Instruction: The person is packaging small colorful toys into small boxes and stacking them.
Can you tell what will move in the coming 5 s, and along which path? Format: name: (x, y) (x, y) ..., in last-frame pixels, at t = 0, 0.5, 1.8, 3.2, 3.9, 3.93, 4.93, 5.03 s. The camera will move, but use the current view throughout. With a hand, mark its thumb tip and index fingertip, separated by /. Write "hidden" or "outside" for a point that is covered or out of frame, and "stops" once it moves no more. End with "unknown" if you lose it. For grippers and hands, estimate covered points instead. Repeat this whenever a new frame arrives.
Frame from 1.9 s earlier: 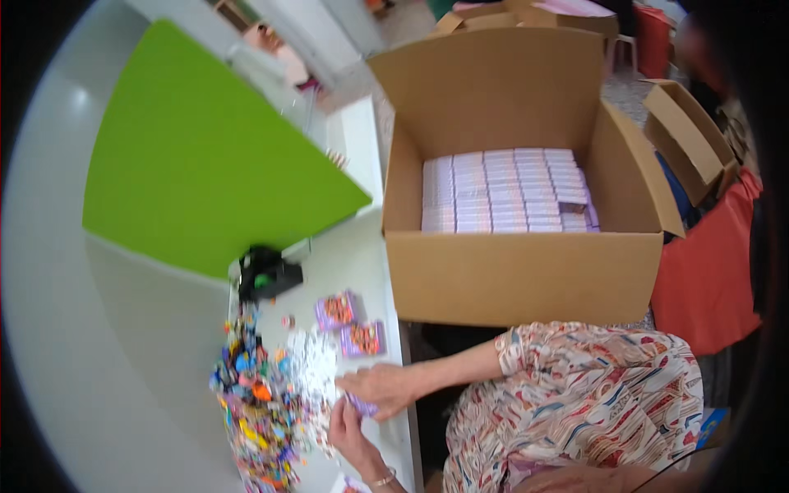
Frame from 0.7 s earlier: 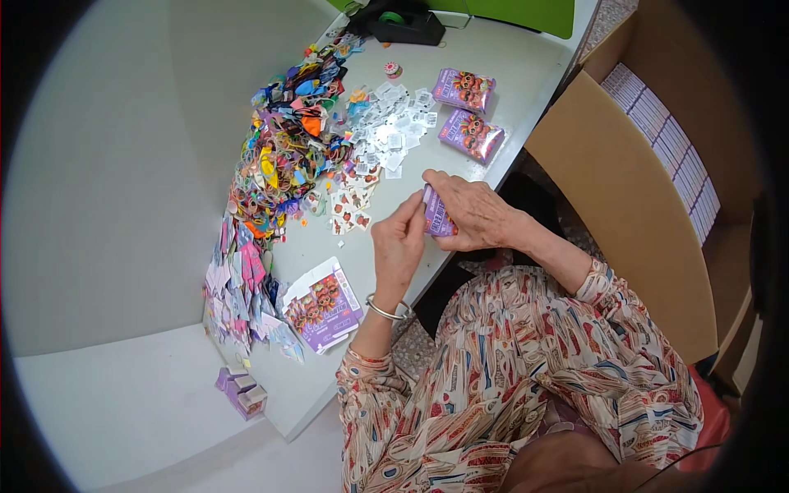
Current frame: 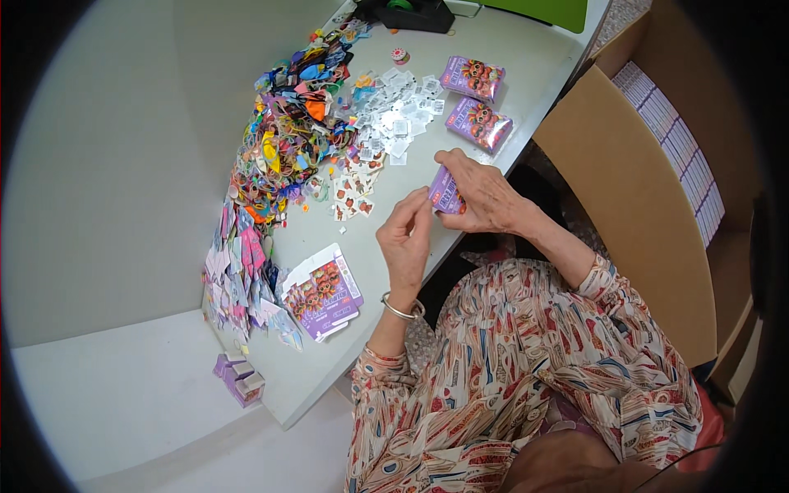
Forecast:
purple toy box: (448, 192) (449, 202) (454, 112) stops
purple toy box: (323, 293) (323, 293) (323, 287) (406, 209) (419, 229) stops
left hand: (428, 205)/(428, 190) (430, 203)/(431, 202) (354, 290)/(318, 265) (400, 219)/(373, 194) (419, 234)/(410, 202) (420, 235)/(409, 199) (410, 220)/(410, 205) (409, 220)/(409, 206)
right hand: (446, 210)/(443, 158) (444, 224)/(443, 175) (448, 168)/(448, 114) (421, 234)/(426, 180) (441, 255)/(435, 214) (442, 256)/(436, 215) stops

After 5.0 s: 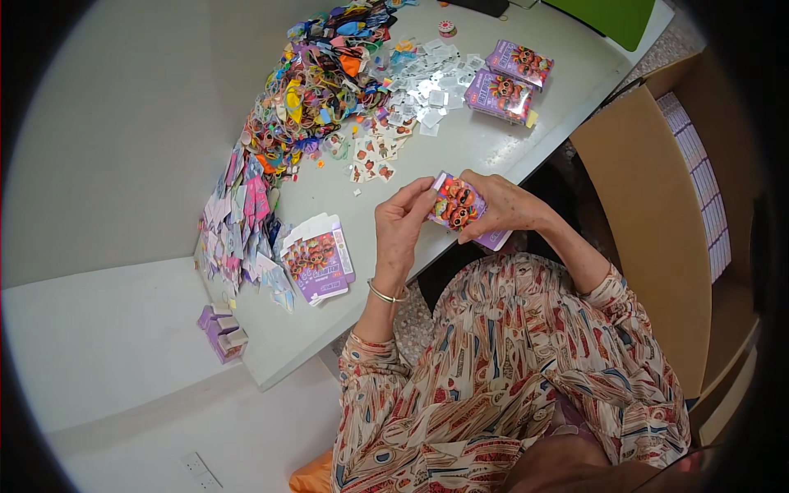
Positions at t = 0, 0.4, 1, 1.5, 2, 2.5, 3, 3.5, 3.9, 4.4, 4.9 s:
purple toy box: (460, 205) (463, 204) (464, 210) (468, 169) (468, 166) (474, 168) (491, 162) (488, 161) (484, 160) (477, 166) (469, 164)
left hand: (432, 192)/(434, 178) (438, 209)/(437, 185) (445, 201)/(444, 182) (426, 181)/(427, 172) (378, 171)/(369, 169) (430, 156)/(429, 152) (431, 125)/(425, 118) (428, 133)/(426, 133) (419, 126)/(419, 121) (441, 156)/(438, 152) (423, 155)/(421, 148)
right hand: (463, 240)/(463, 194) (462, 239)/(464, 192) (462, 243)/(463, 191) (463, 210)/(466, 142) (472, 200)/(473, 137) (480, 202)/(487, 145) (492, 196)/(509, 143) (490, 196)/(507, 142) (488, 196)/(504, 140) (481, 200)/(494, 147) (474, 198)/(488, 149)

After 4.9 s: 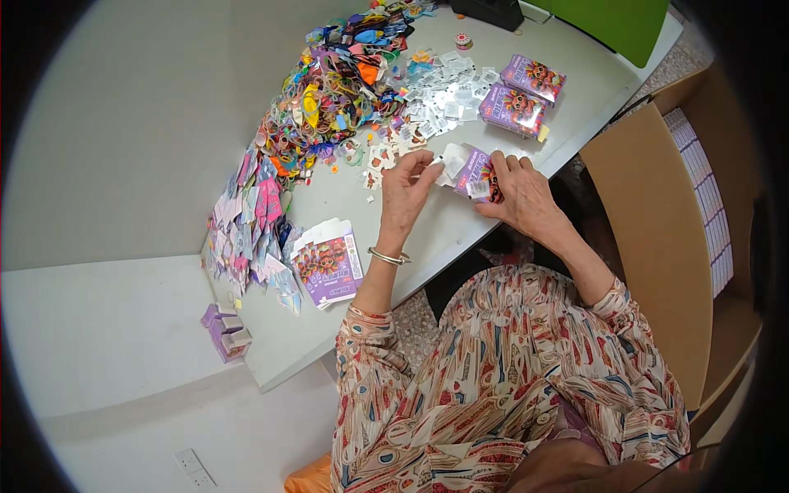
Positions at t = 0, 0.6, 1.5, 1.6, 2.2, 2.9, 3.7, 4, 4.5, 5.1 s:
purple toy box: (481, 176) (478, 172) (501, 189) (501, 189) (508, 176) (484, 181) (469, 180) (471, 179) (466, 181) (473, 181)
left hand: (436, 166)/(434, 159) (392, 137)/(392, 132) (485, 188)/(478, 176) (484, 189)/(477, 177) (439, 172)/(434, 159) (455, 172)/(453, 166) (344, 150)/(334, 150) (345, 154)/(340, 153) (345, 150)/(350, 150) (282, 194)/(279, 195)
right hand: (484, 210)/(499, 162) (481, 205)/(499, 163) (504, 214)/(518, 178) (505, 215)/(518, 178) (512, 207)/(532, 169) (491, 215)/(506, 169) (473, 208)/(492, 172) (474, 210)/(493, 171) (469, 212)/(487, 171) (478, 211)/(491, 171)

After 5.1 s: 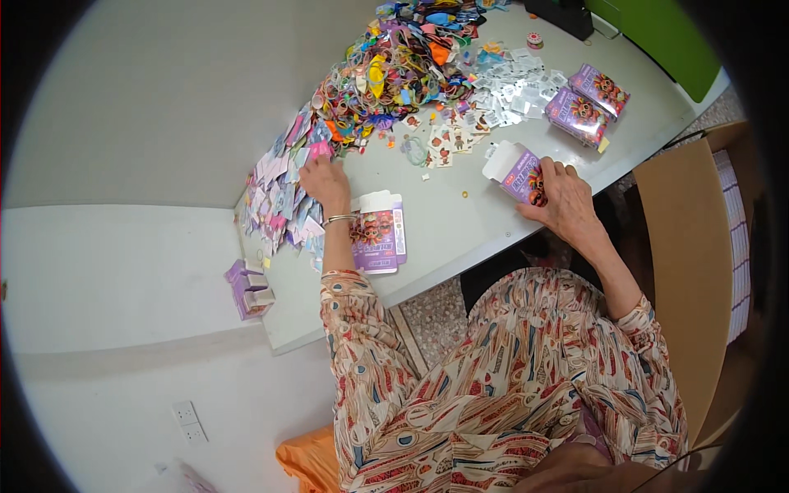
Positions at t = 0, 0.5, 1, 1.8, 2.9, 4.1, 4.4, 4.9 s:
purple toy box: (526, 177) (518, 176) (514, 186) (515, 186) (521, 183) (539, 184) (538, 188) (528, 181)
blue cartoon card: hidden (403, 141) (498, 169) hidden (498, 175) (440, 161) (425, 178) (394, 190)
left hand: (328, 161)/(325, 162) (369, 154)/(364, 145) (467, 177)/(463, 169) (485, 171)/(478, 155) (500, 176)/(494, 174) (399, 157)/(400, 157) (386, 177)/(387, 176) (407, 159)/(384, 142)
right hand: (527, 208)/(545, 170) (519, 206)/(537, 161) (518, 216)/(533, 169) (518, 216)/(535, 169) (542, 213)/(536, 160) (542, 216)/(551, 163) (538, 218)/(549, 161) (535, 210)/(542, 155)

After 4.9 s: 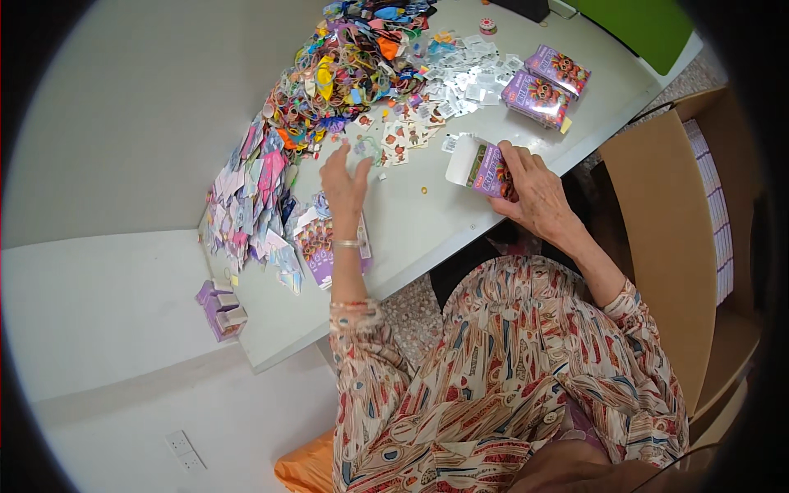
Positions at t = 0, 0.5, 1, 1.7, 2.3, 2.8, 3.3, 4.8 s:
thin cord bracelet: hidden hidden hidden hidden (339, 139) (432, 139) (454, 143) hidden
left hand: (366, 160)/(342, 145) (360, 150)/(354, 143) (311, 139)/(308, 141) (346, 139)/(334, 137) (343, 138)/(340, 140) (445, 142)/(444, 138) (448, 149)/(447, 135) (478, 173)/(473, 151)

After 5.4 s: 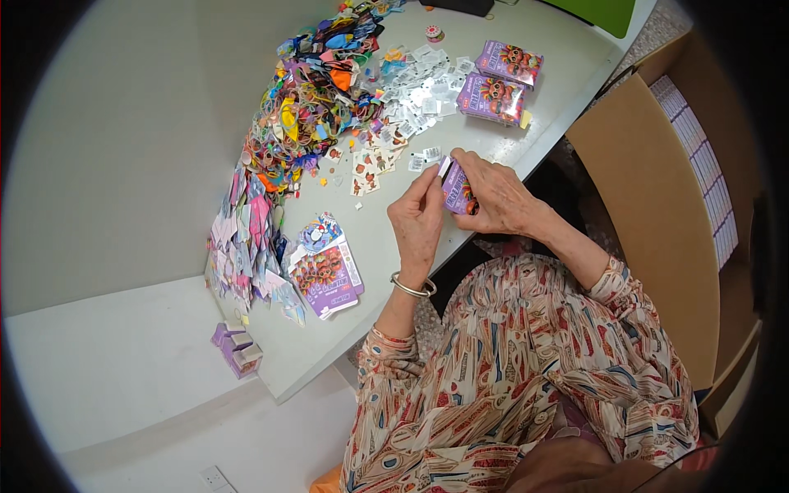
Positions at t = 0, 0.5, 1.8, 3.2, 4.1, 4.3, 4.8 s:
purple toy box: (460, 189) (463, 194) (507, 60) stops
left hand: (437, 182)/(436, 167) (447, 202)/(446, 175) (459, 90)/(456, 89) (452, 114)/(451, 100) (457, 107)/(452, 85) (462, 103)/(446, 75) (469, 100)/(444, 74)
right hand: (460, 212)/(457, 151) (461, 215)/(453, 155) (511, 77)/(523, 58) (505, 136)/(487, 76) (506, 140)/(487, 79) (503, 134)/(492, 74) (508, 126)/(502, 70)

